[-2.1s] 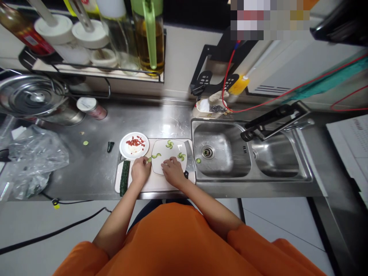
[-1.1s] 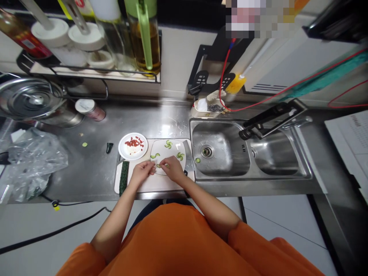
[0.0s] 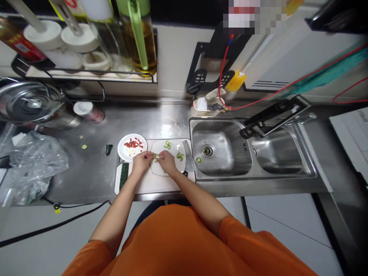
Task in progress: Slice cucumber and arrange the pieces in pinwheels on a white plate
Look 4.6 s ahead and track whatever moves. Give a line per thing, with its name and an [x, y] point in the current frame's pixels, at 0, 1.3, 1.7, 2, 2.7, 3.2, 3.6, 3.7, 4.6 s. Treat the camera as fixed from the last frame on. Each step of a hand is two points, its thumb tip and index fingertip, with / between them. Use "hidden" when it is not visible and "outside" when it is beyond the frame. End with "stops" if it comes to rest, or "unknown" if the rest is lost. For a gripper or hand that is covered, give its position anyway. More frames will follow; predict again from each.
small red chili piece: hidden hidden hidden hidden hidden hidden [136, 150] [137, 152] [155, 156]
left hand: [154, 156]/[153, 155] [153, 154]/[154, 154] [152, 154]/[154, 154] [152, 154]/[154, 154] [134, 152]/[135, 151] [142, 146]/[141, 149] [141, 148]/[141, 150] [143, 150]/[143, 152] [154, 159]/[155, 159]
right hand: [159, 159]/[159, 156] [159, 156]/[157, 156] [159, 157]/[156, 158] [160, 157]/[157, 159] [165, 162]/[162, 163] [166, 164]/[163, 164] [166, 163]/[163, 164] [165, 162]/[163, 162] [158, 156]/[157, 158]

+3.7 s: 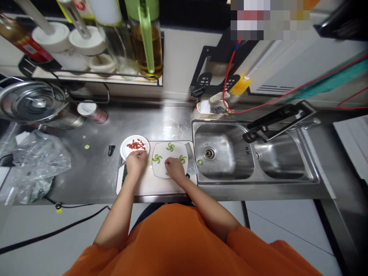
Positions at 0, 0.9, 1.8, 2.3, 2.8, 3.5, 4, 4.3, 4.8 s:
small red chili piece: [140, 154] [158, 158] [158, 157] [158, 157] hidden hidden [158, 158] [157, 158] hidden
left hand: [145, 152]/[145, 154] [156, 161]/[158, 161] [158, 160]/[158, 160] stops
right hand: [167, 164]/[165, 165] [160, 158]/[159, 160] stops

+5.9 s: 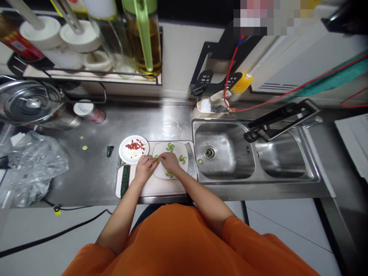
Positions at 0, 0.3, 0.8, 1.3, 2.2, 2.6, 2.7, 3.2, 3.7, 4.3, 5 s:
small red chili piece: hidden hidden hidden hidden hidden [140, 152] [147, 150] [171, 146] stops
left hand: [157, 161]/[157, 159] [157, 161]/[158, 159] [156, 161]/[155, 159] [156, 161]/[156, 158] [135, 150]/[135, 148] [139, 151]/[139, 151] [147, 150]/[148, 150] [170, 147]/[171, 147] stops
right hand: [161, 158]/[158, 159] [161, 158]/[157, 159] [160, 158]/[157, 160] [161, 158]/[158, 159] [169, 163]/[164, 163] [170, 161]/[166, 162] [172, 159]/[168, 160] [176, 147]/[173, 147] stops

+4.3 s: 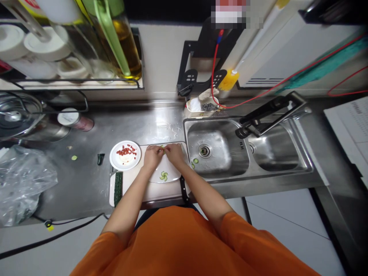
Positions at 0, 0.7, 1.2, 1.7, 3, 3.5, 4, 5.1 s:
small red chili piece: hidden hidden hidden [132, 155] [175, 162] stops
left hand: [162, 150]/[163, 150] [162, 150]/[162, 148] [140, 155]/[139, 153] [134, 156]/[135, 157] [173, 164]/[174, 164] [176, 162]/[175, 163] [175, 162]/[175, 163] [150, 159]/[150, 159]
right hand: [167, 149]/[165, 149] [168, 149]/[165, 150] [168, 153]/[166, 155] [163, 165]/[161, 168] [179, 161]/[177, 161] stops

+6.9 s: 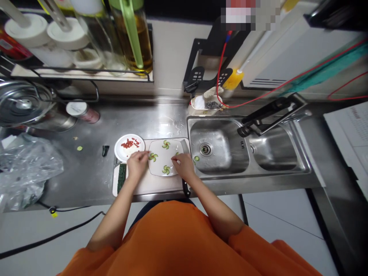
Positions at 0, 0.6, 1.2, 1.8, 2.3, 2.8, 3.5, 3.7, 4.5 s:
small red chili piece: [148, 153] [166, 168] stops
left hand: [146, 154]/[148, 153] [164, 170]/[167, 169] stops
right hand: [174, 159]/[171, 160] [169, 168]/[168, 170] stops

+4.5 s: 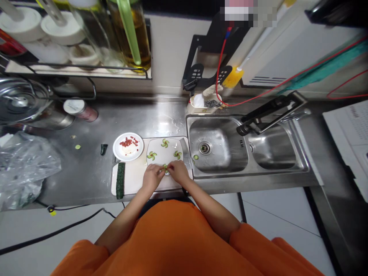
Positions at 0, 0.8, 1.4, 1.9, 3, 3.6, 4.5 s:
left hand: [165, 169]/[165, 168] [164, 169]/[164, 169] [164, 169]/[164, 169] [164, 170]/[164, 170] [164, 169]/[164, 169] [147, 169]/[144, 164] [153, 168]/[150, 164]
right hand: [169, 168]/[168, 169] [169, 168]/[170, 171] [168, 167]/[168, 168] [167, 167]/[167, 168] [169, 168]/[168, 167] [187, 165]/[183, 160] [185, 165]/[180, 160]

